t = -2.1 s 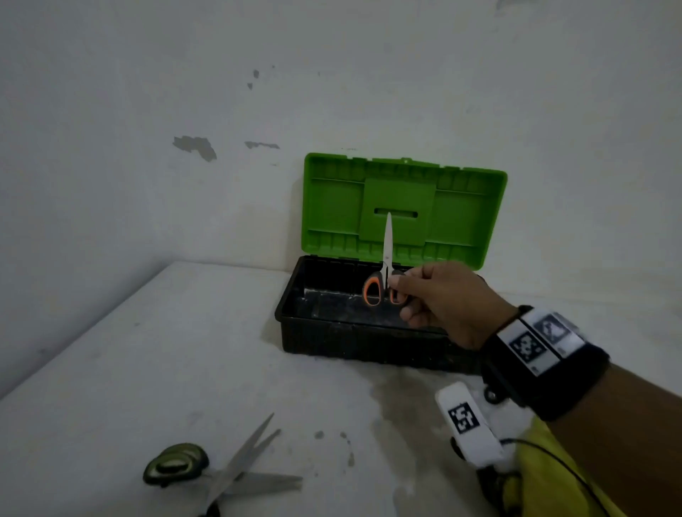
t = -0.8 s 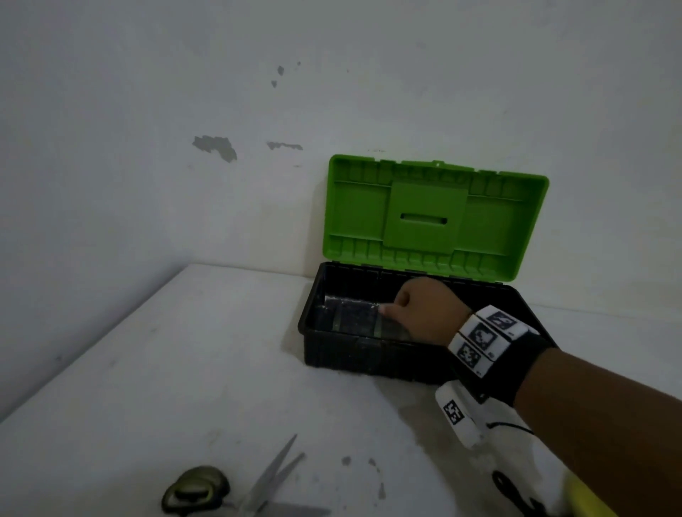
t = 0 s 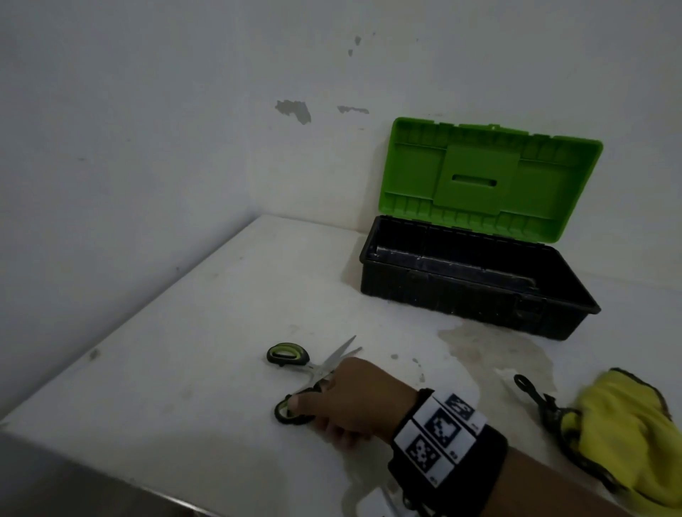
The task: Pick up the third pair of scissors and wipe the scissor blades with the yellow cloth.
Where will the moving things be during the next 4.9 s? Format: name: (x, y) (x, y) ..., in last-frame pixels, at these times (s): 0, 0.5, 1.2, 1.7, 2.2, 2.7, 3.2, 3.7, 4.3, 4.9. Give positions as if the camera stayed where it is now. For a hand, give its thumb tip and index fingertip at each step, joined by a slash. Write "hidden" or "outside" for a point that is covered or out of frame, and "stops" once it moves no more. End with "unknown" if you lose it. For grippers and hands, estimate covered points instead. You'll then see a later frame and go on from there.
green and black scissors: hidden hidden (538, 402) (593, 389) (585, 372) (559, 356) (552, 358) (565, 366) (580, 367) (582, 366)
yellow cloth with dark trim: (627, 437) (627, 437) (627, 437) (627, 437) (631, 438) (645, 451) (598, 460) (599, 456) (620, 442) (623, 442)

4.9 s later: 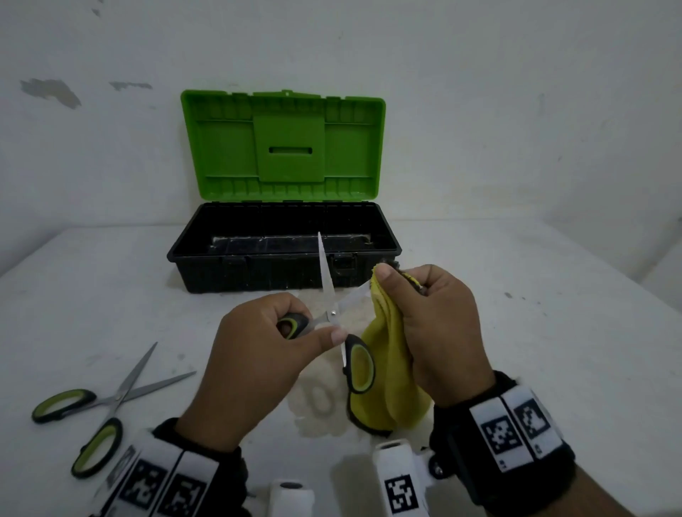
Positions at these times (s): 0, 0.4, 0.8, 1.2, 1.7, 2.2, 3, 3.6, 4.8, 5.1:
green and black scissors: (332, 314) (327, 310) (337, 311) (337, 311) (336, 311) (331, 309) (339, 312) (333, 314) (332, 310) (324, 304)
yellow cloth with dark trim: (391, 366) (395, 353) (377, 381) (379, 370) (380, 367) (391, 353) (391, 378) (386, 379) (405, 324) (391, 339)
left hand: (346, 330)/(307, 340) (341, 324)/(303, 337) (355, 324)/(314, 334) (357, 327)/(313, 332) (352, 329)/(310, 334) (347, 327)/(307, 334) (357, 331)/(311, 339) (346, 334)/(311, 348) (305, 295)/(313, 309) (289, 258)/(316, 282)
right hand: (381, 264)/(392, 291) (393, 265)/(403, 284) (353, 299)/(351, 319) (368, 280)/(384, 329) (368, 277)/(387, 320) (383, 253)/(391, 287) (356, 289)/(377, 325) (354, 286)/(376, 324) (386, 294)/(386, 285) (356, 310)/(351, 296)

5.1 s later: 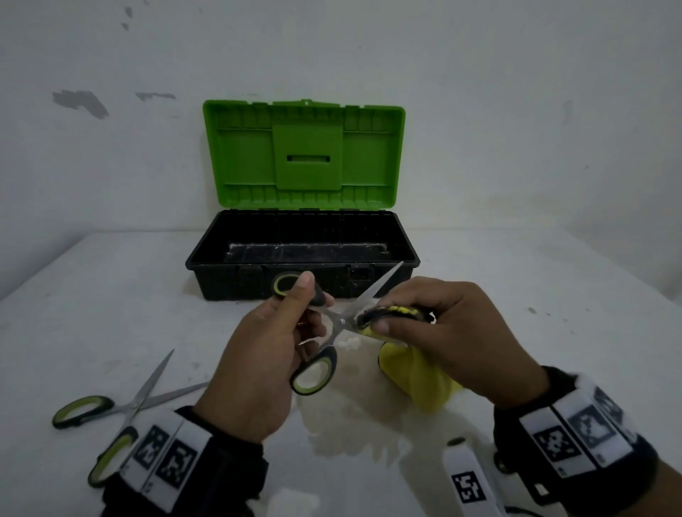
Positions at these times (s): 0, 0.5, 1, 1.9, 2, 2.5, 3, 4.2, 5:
green and black scissors: (343, 321) (338, 322) (333, 325) (337, 329) (335, 329) (332, 327) (333, 330) (351, 320) (352, 317)
yellow cloth with dark trim: (418, 368) (401, 367) (430, 355) (390, 363) (381, 373) (390, 362) (384, 367) (395, 361) (390, 362)
left hand: (308, 273)/(335, 298) (302, 262)/(327, 281) (299, 270)/(322, 293) (305, 273)/(326, 307) (303, 274)/(323, 308) (300, 273)/(321, 306) (299, 275)/(314, 313) (343, 301)/(337, 315) (343, 302)/(329, 316)
right hand: (376, 328)/(372, 314) (357, 329)/(356, 320) (402, 305)/(410, 292) (369, 298)/(394, 319) (352, 311)/(378, 328) (374, 288)/(398, 313) (363, 300)/(392, 325) (383, 276)/(410, 310) (375, 287)/(401, 320)

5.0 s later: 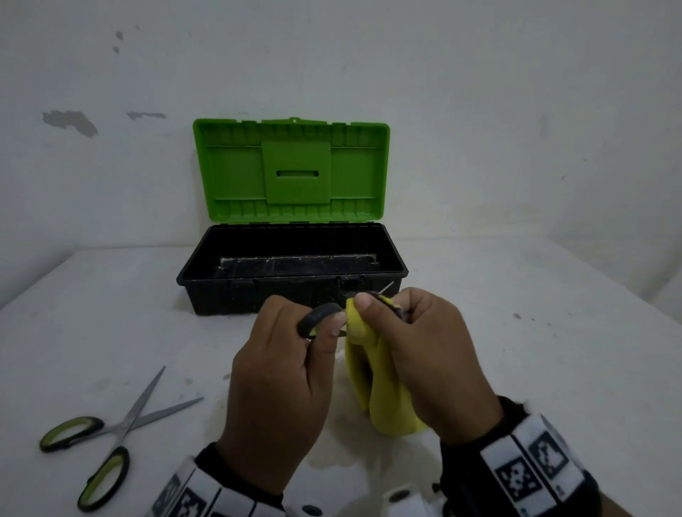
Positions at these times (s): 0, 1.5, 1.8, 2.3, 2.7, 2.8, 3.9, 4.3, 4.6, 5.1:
green and black scissors: (341, 328) (326, 340) (324, 342) (326, 346) (326, 343) (325, 341) (333, 311) (351, 324) (351, 317) (338, 324)
yellow cloth with dark trim: (379, 371) (383, 380) (389, 372) (382, 383) (384, 376) (385, 374) (385, 380) (380, 390) (391, 399) (385, 407)
left hand: (331, 313)/(319, 328) (295, 286)/(310, 321) (298, 292)/(308, 328) (300, 294)/(310, 329) (298, 290)/(313, 319) (298, 287)/(311, 318) (325, 282)/(328, 290) (346, 327)/(342, 313) (365, 370)/(351, 310) (354, 348)/(328, 313)
right hand: (363, 297)/(389, 329) (356, 314)/(368, 331) (373, 298)/(384, 319) (359, 316)/(370, 332) (366, 304)/(370, 317) (369, 299)/(368, 312) (363, 300)/(378, 353) (351, 305)/(333, 330) (356, 324)/(365, 361) (353, 350)/(354, 363)

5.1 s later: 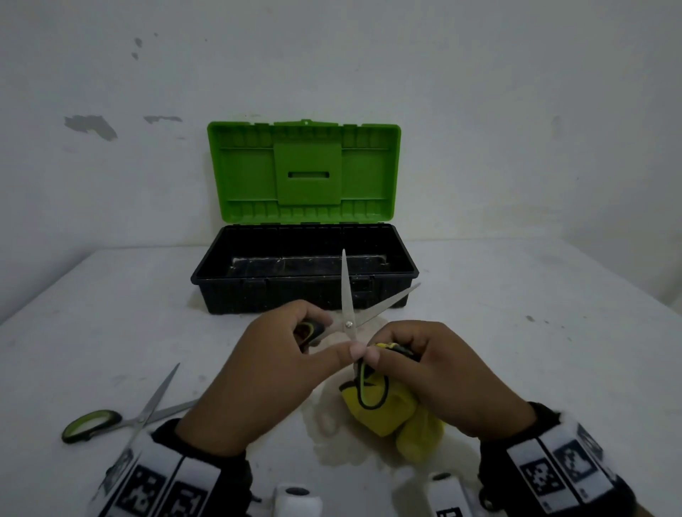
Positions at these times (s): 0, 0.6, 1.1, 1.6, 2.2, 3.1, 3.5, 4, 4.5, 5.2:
green and black scissors: (350, 324) (333, 315) (348, 329) (355, 329) (351, 328) (353, 334) (348, 338) (359, 335) (357, 329) (356, 330)
yellow cloth with dark trim: (396, 407) (414, 381) (390, 390) (389, 383) (387, 380) (403, 377) (430, 362) (402, 388) (415, 367) (413, 363)
left hand: (366, 348)/(340, 314) (368, 355)/(314, 339) (385, 369)/(332, 347) (391, 370)/(333, 351) (385, 365)/(328, 345) (387, 377)/(330, 356) (383, 380)/(326, 364) (394, 389)/(330, 369) (394, 372)/(328, 363) (390, 372)/(326, 367)
right hand: (365, 350)/(365, 363) (408, 319)/(393, 320) (372, 336)/(380, 328) (381, 312)/(381, 334) (371, 310)/(385, 338) (389, 305)/(408, 343) (429, 269)/(416, 288) (380, 322)/(390, 342) (402, 286)/(395, 310) (401, 291)/(391, 307)

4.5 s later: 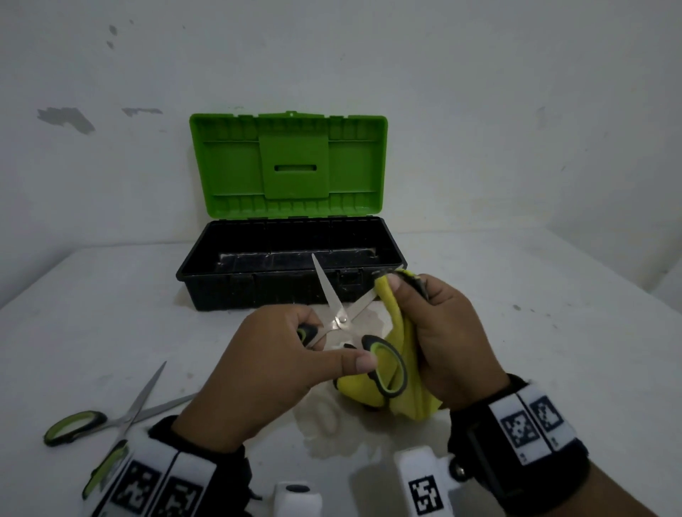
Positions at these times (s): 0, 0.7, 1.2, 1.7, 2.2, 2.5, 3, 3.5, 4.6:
green and black scissors: (342, 321) (341, 321) (338, 320) (334, 310) (331, 315) (331, 322) (328, 320) (327, 321) (322, 330)
yellow cloth with dark trim: (401, 357) (399, 353) (407, 343) (380, 362) (372, 363) (380, 363) (369, 366) (390, 365) (420, 362)
left hand: (379, 362)/(313, 355) (375, 363)/(311, 360) (375, 363)/(310, 355) (369, 345)/(313, 337) (350, 359)/(307, 342) (345, 362)/(304, 345) (350, 363)/(302, 342) (364, 357)/(308, 350) (307, 347)/(304, 340)
right hand: (386, 276)/(382, 301) (385, 281)/(377, 299) (396, 256)/(384, 273) (356, 295)/(367, 319) (357, 288)/(353, 305) (368, 280)/(370, 306) (354, 289)/(354, 313) (364, 297)/(366, 309) (426, 277)/(415, 285)

